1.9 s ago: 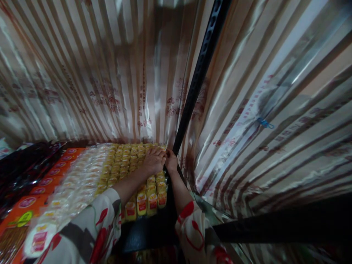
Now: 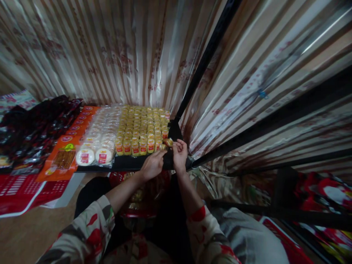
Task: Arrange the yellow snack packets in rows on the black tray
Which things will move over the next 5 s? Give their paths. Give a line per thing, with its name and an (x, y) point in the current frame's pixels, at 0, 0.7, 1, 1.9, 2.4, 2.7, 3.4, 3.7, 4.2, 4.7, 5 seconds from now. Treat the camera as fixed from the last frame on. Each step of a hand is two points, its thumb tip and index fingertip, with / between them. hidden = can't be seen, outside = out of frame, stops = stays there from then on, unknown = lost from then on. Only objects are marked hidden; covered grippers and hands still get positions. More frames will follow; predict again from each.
yellow snack packet with red label: (168, 142) (170, 134) (172, 127) (171, 120) (172, 120) (170, 118) (170, 118) (170, 118) (170, 118) hidden hidden
yellow snack packet with red label: (162, 147) (170, 153) (170, 153) (170, 153) (170, 153) (170, 153) (165, 164) (167, 165) (180, 131) (174, 120) (171, 121)
left hand: (161, 159)/(169, 152) (169, 140)/(170, 130) (171, 125)/(172, 122) (169, 123)/(171, 121) (171, 128)/(174, 127) (165, 148)/(171, 146) (159, 167)/(161, 161) (161, 166)/(164, 159) (171, 138)/(182, 131) (171, 132)/(176, 128) (171, 142)/(176, 139)
right hand: (174, 144)/(176, 140) (172, 133)/(172, 130) (178, 124)/(180, 119) (172, 120)/(174, 118) (171, 120)/(171, 120) (176, 122)/(176, 118) (165, 163)/(163, 157) (167, 166)/(165, 158) (178, 135)/(178, 132) (174, 123)/(174, 122) (171, 122)/(172, 122)

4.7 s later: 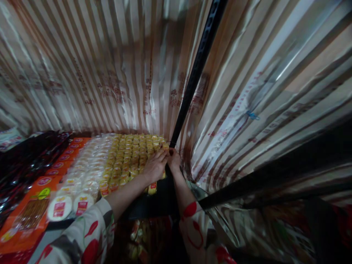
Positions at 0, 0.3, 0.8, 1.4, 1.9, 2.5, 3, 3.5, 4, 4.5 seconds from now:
yellow snack packet with red label: hidden hidden hidden hidden hidden hidden (136, 240) (156, 220) (169, 177) (159, 172)
left hand: (164, 165)/(170, 158) (165, 178)/(171, 173) (164, 189)/(169, 186) (152, 246)/(157, 242) outside (135, 248)/(139, 242) (128, 241)/(130, 233) (153, 235)/(151, 222) (163, 209)/(166, 196) (159, 204)/(164, 196)
right hand: (168, 151)/(168, 150) (165, 150)/(166, 148) (166, 152)/(165, 146) (168, 184)/(165, 181) (151, 255)/(149, 252) (143, 250)/(144, 242) (143, 247)/(135, 232) (160, 224)/(165, 205) (170, 180)/(172, 171) (160, 176)/(162, 166)

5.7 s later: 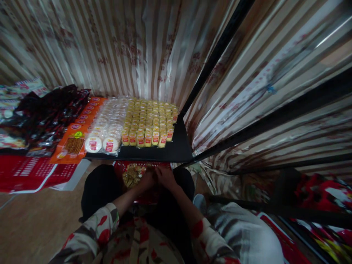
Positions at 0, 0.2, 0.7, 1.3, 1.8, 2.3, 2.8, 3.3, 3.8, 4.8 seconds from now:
yellow snack packet with red label: hidden hidden hidden hidden (154, 164) (163, 164) (170, 155) (171, 140) stops

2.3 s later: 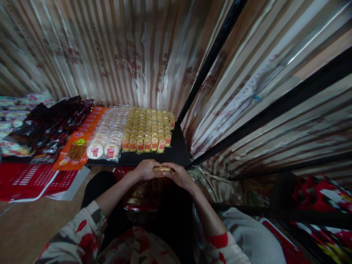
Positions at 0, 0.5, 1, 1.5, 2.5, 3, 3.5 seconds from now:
yellow snack packet with red label: (162, 169) (168, 160) (169, 146) stops
left hand: (162, 172)/(163, 169) (173, 156)/(173, 148) (168, 160)/(172, 157) (166, 161)/(170, 156) (154, 185)/(156, 185) unknown
right hand: (163, 172)/(161, 165) (169, 162)/(169, 156) (171, 148)/(172, 143) (170, 146)/(170, 141) unknown

